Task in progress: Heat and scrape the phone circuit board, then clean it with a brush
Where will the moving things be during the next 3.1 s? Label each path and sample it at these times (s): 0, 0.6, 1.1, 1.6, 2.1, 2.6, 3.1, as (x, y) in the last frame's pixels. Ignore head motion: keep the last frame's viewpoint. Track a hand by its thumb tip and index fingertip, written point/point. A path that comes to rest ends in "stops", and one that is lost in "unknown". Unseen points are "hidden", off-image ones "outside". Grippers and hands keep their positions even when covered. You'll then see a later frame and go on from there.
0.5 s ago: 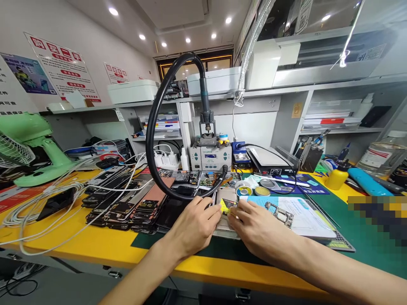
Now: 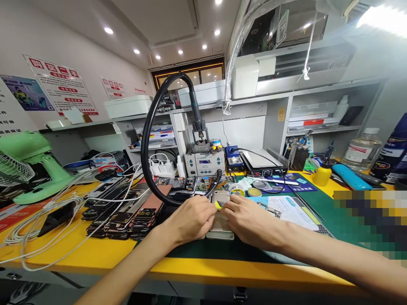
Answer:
small clear plastic bag with yellow strip: (218, 206) (224, 201) (240, 197) (257, 182) (253, 177) (248, 182) (250, 183)
left hand: (218, 224)/(219, 212) (226, 210)/(224, 202) (236, 200)/(248, 192) (249, 184)/(252, 175) (237, 183)/(258, 174) (235, 183)/(249, 175) (238, 182)/(250, 177)
right hand: (230, 217)/(226, 227) (233, 207)/(223, 202) (251, 199)/(241, 204) (264, 186)/(258, 180) (265, 185)/(261, 174) (262, 189)/(256, 177) (260, 192)/(257, 179)

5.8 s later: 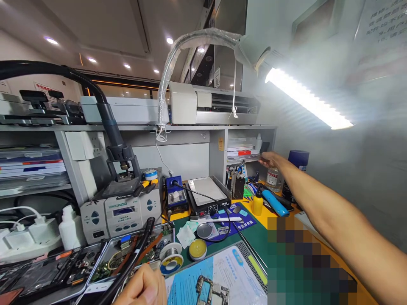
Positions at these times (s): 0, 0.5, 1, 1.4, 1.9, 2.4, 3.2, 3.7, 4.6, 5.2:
metal tweezers: (251, 247) (251, 247) (251, 247) (251, 247) (257, 257) (235, 221) (248, 201) (252, 241) (246, 234) (246, 234)
yellow squeeze bottle with black nozzle: (257, 205) (257, 205) (257, 205) (257, 205) (257, 205) (257, 205) (257, 205) (257, 205) (257, 205) (250, 211)

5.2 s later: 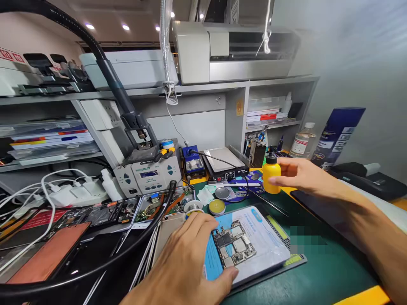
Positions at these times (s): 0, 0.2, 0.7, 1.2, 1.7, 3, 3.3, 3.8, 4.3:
yellow squeeze bottle with black nozzle: (272, 176) (277, 212) (270, 225) (270, 223) (271, 222) (265, 225) (265, 225) (265, 226) (271, 223)
right hand: (265, 181)/(270, 180) (276, 220)/(268, 206) (272, 241)/(258, 219) (273, 239)/(255, 219) (273, 236)/(256, 219) (263, 236)/(251, 224) (264, 238)/(251, 225) (263, 239)/(251, 225) (273, 235)/(257, 220)

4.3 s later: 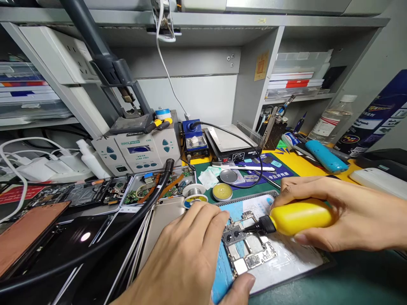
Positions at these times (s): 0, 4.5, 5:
yellow squeeze bottle with black nozzle: (298, 218) (291, 147) (291, 147)
right hand: (301, 234)/(277, 212) (320, 157)/(325, 151) (324, 159)/(328, 153)

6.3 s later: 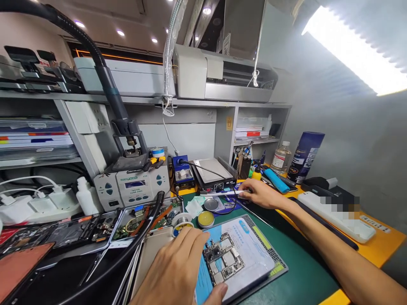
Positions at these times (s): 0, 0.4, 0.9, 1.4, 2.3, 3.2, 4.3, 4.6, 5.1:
white toothbrush with grey grip: (233, 194) (260, 171) (238, 215) (235, 213) (235, 219) (235, 220) (235, 221) (237, 217) (234, 222)
left hand: (211, 278)/(214, 240) (208, 287)/(211, 241) (212, 287)/(209, 248) (210, 287)/(208, 250) (214, 287)/(209, 253) (215, 286)/(208, 255) (216, 285)/(208, 255) stops
right hand: (239, 192)/(239, 191) (267, 172)/(260, 170) (243, 181)/(238, 195) (248, 180)/(235, 193) (240, 191)/(240, 199) stops

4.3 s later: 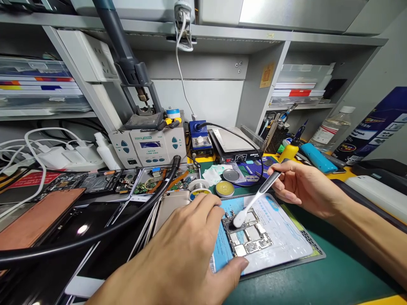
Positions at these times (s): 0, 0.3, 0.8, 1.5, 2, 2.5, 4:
white toothbrush with grey grip: (258, 196) (260, 192) (257, 196) (256, 195) (262, 195) (262, 188) (254, 195)

